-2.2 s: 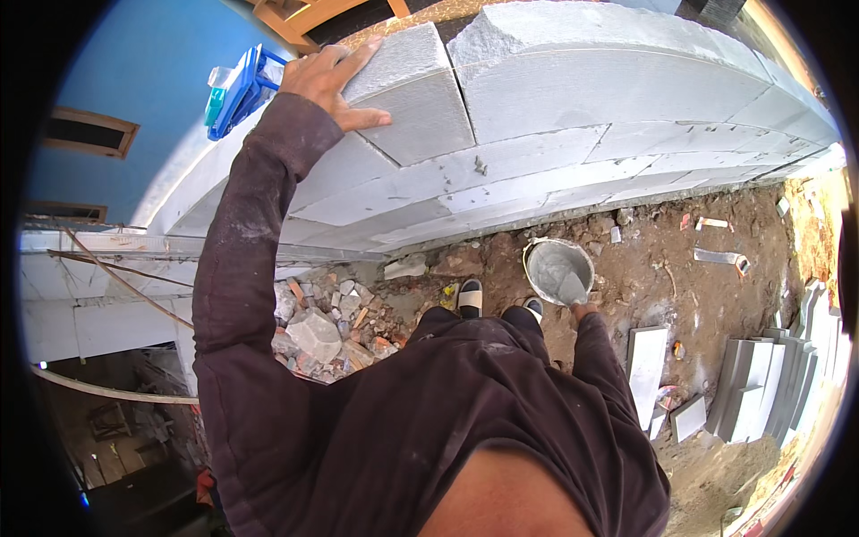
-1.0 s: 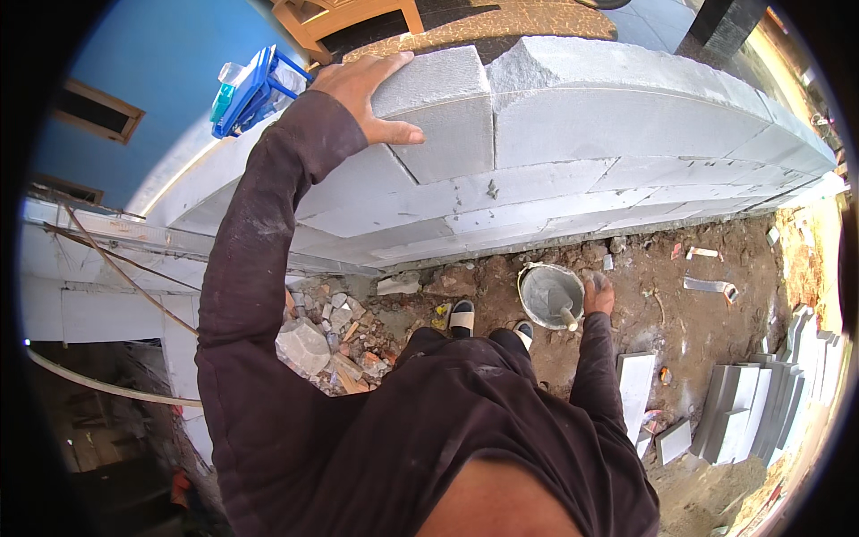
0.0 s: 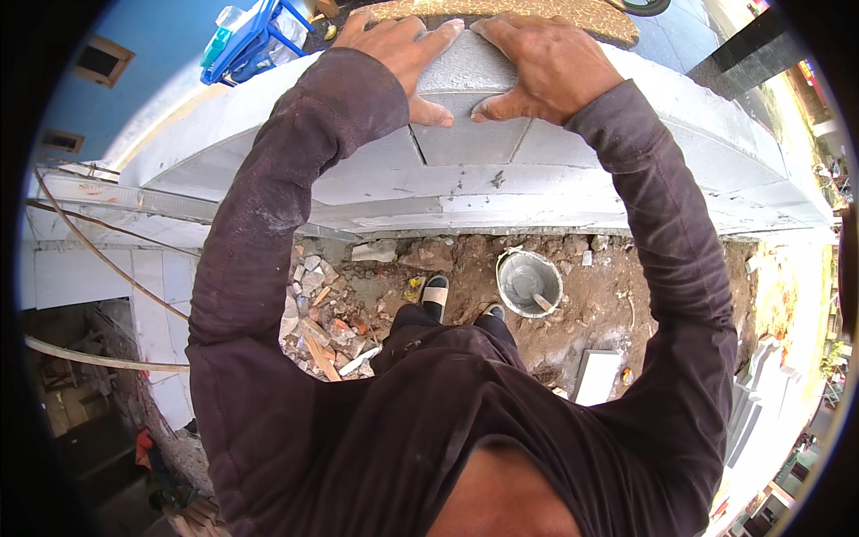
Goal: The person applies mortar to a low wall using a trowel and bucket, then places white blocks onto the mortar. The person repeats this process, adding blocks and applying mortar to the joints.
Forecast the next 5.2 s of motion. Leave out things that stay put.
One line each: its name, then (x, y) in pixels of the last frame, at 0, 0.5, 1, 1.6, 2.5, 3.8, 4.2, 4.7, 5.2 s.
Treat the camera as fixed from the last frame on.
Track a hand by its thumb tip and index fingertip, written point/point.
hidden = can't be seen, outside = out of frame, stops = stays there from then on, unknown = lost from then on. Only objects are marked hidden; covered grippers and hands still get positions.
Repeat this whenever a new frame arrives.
left hand: (436, 112)/(452, 23) (412, 136)/(401, 53) (415, 120)/(415, 48) (271, 213)/(247, 185) (433, 212)/(436, 197) (711, 478)/(681, 474) unknown
right hand: (486, 109)/(485, 25) (518, 116)/(525, 29) (537, 83)/(538, 46) (585, 108)/(591, 80) (572, 359)/(576, 366) (523, 408)/(520, 413) (561, 432)/(553, 437) (565, 445)/(559, 450) (572, 459)/(568, 459)

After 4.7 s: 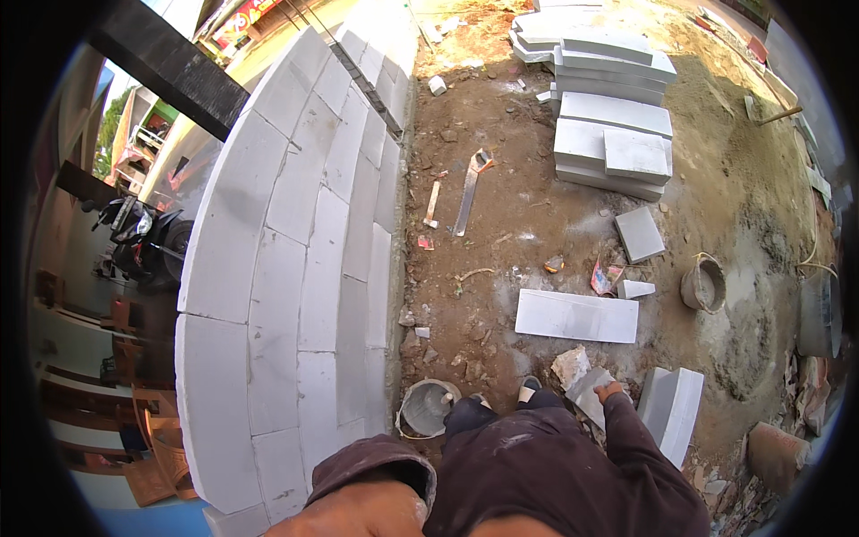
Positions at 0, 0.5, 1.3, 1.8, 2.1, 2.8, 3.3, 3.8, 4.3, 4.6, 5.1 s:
grey mortar bucket: (428, 408) (428, 408) (426, 408) (402, 354) (390, 276) (398, 148) (406, 118) (405, 71) (395, 68) stops
left hand: outside (281, 409)/(307, 394) (401, 441)/(407, 446) (386, 347)/(393, 359) (357, 283)/(369, 291) (364, 140)/(376, 147) (373, 126)/(386, 133) (381, 75)/(390, 76) (393, 56)/(396, 59) (398, 46)/(395, 55) (415, 55)/(425, 70)
right hand: (593, 389)/(606, 385) (611, 384)/(614, 383) (609, 411)/(619, 412) (595, 383)/(608, 383) (584, 334)/(595, 335) (565, 122)/(569, 127) (539, 69)/(542, 74) (422, 24)/(422, 28) (386, 57)/(396, 63) (387, 50)/(390, 56) (385, 37)/(389, 43)

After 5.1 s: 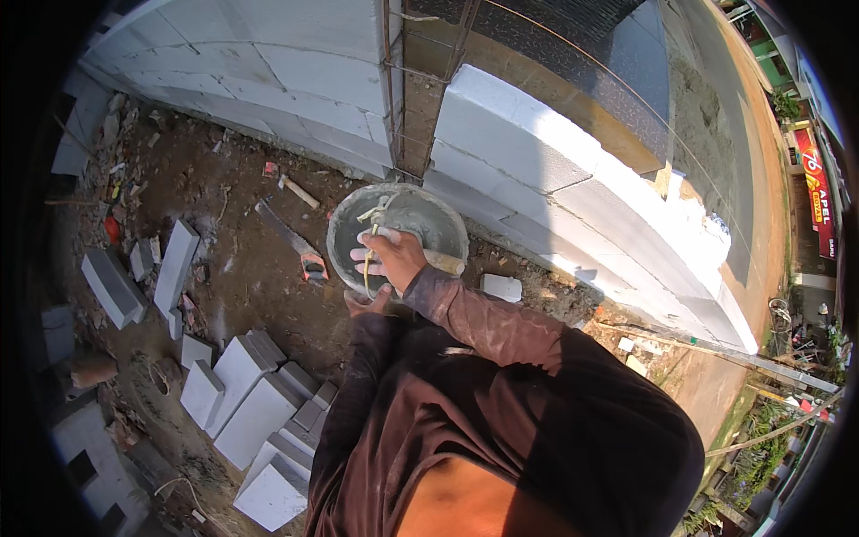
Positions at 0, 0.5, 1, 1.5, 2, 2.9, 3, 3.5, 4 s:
grey mortar bucket: (399, 236) (361, 264) (338, 310) (332, 315) (334, 315) (297, 330) (298, 332) (314, 336) (347, 318)
wooden-handled trowel: (438, 260) (438, 260) (369, 294) (341, 250) (390, 315) (316, 284) (351, 327) (372, 327) (400, 306)
left hand: (382, 283)/(354, 278) (337, 277)/(336, 283) (311, 323)/(309, 335) (291, 293)/(296, 299) (291, 293)/(290, 313) (225, 318)/(229, 339) (226, 320)/(230, 342) (252, 322)/(255, 343) (318, 297)/(313, 316)
right hand: (365, 237)/(360, 240) (431, 220)/(446, 204) (384, 296)/(405, 288) (374, 259)/(350, 245) (411, 334)/(408, 315) (369, 334)/(352, 309) (398, 354)/(379, 330) (414, 363)/(402, 336) (416, 343)/(425, 324)

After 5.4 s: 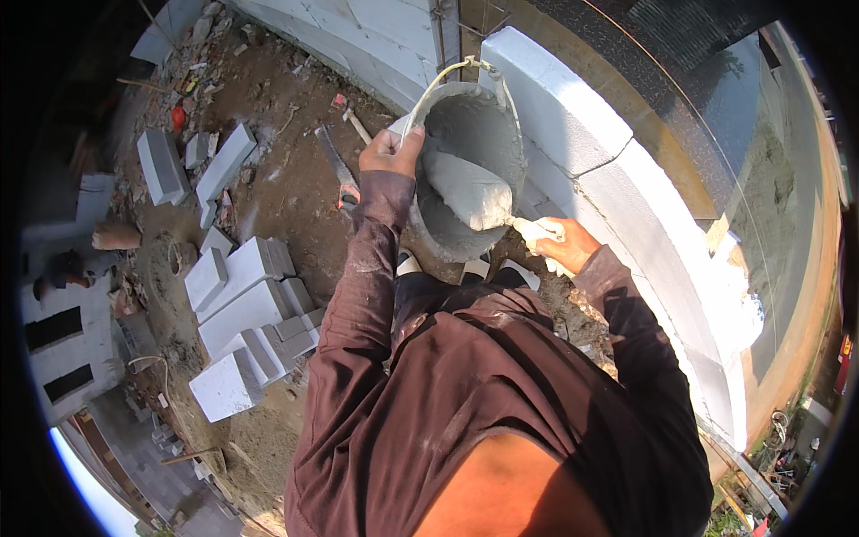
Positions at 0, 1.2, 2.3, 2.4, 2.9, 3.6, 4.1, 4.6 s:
grey mortar bucket: (463, 164) (408, 181) (451, 174) (469, 174) (477, 178) (473, 188) (487, 193) (482, 186)
wooden-handled trowel: (489, 200) (597, 87) (503, 176) (491, 189) (567, 180) (674, 219) (485, 224) (643, 204)
left hand: (419, 130)/(405, 157) (367, 166)/(364, 184) (427, 140)/(407, 163) (447, 139)/(425, 161) (437, 141)/(421, 163) (439, 150)/(422, 171) (467, 152)/(446, 171) (437, 146)/(421, 166)
right hand: (536, 244)/(531, 238) (635, 154)/(646, 130) (526, 216)/(538, 205) (502, 218)/(511, 208) (605, 246)/(598, 233) (672, 283)/(686, 261) (509, 250)/(508, 242) (664, 277)/(670, 256)

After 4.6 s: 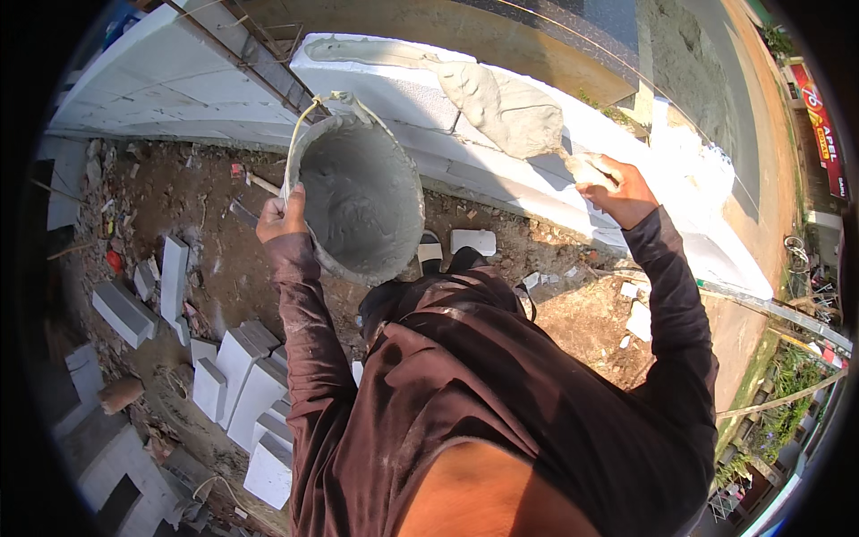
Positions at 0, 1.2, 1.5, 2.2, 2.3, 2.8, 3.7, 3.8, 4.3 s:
grey mortar bucket: (357, 197) (320, 213) (291, 217) (276, 216) (280, 213) (296, 209) (292, 217) (290, 218) (286, 220)
wooden-handled trowel: (523, 125) (495, 126) (346, 88) (358, 97) (408, 100) (580, 177) (539, 132) (470, 112) (412, 53)
left hand: (296, 187)/(294, 212) (278, 207)/(275, 229) (258, 213)/(256, 233) (244, 215)/(244, 233) (246, 212)/(245, 231) (259, 204)/(254, 222) (260, 215)/(257, 233) (259, 217)/(255, 235) (261, 222)/(255, 240)
right hand: (584, 188)/(582, 162) (528, 156)/(524, 165) (352, 123)/(368, 134) (366, 152)/(396, 141) (413, 165)/(441, 153) (580, 217)/(573, 224) (557, 170)/(547, 183) (511, 142)/(503, 159) (419, 61)/(441, 85)

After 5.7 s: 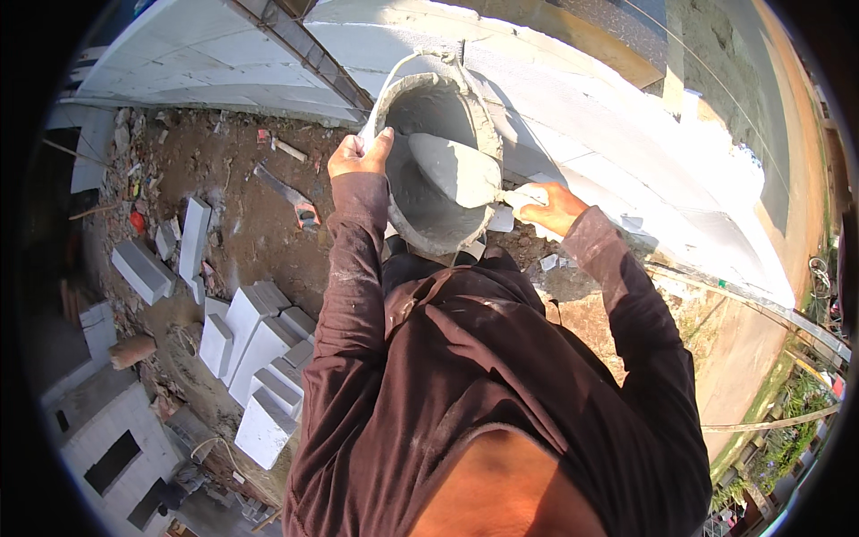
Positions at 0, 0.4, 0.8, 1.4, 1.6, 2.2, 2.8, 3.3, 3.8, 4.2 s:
grey mortar bucket: (432, 161) (447, 165) (424, 177) (409, 180) (409, 180) (423, 181) (447, 169) (436, 176) (426, 181) (419, 182)
wooden-handled trowel: (470, 177) (662, 107) (676, 120) (563, 108) (633, 153) (471, 156) (531, 169) (698, 155) (654, 150) (684, 188)
left hand: (388, 134)/(374, 158) (393, 146)/(381, 171) (374, 162)/(364, 184) (365, 167)/(357, 187) (366, 167)/(357, 186) (390, 151)/(376, 171) (393, 144)/(377, 170) (385, 151)/(373, 174) (379, 161)/(367, 181) (373, 162)/(359, 184)
right hand: (521, 213)/(517, 206) (680, 179)/(687, 152) (691, 178)/(700, 166) (583, 166)/(593, 160) (625, 192)/(634, 184) (509, 200)/(512, 183) (586, 226)/(580, 209) (711, 220)/(722, 196) (670, 188)/(669, 189) (682, 232)/(691, 231)

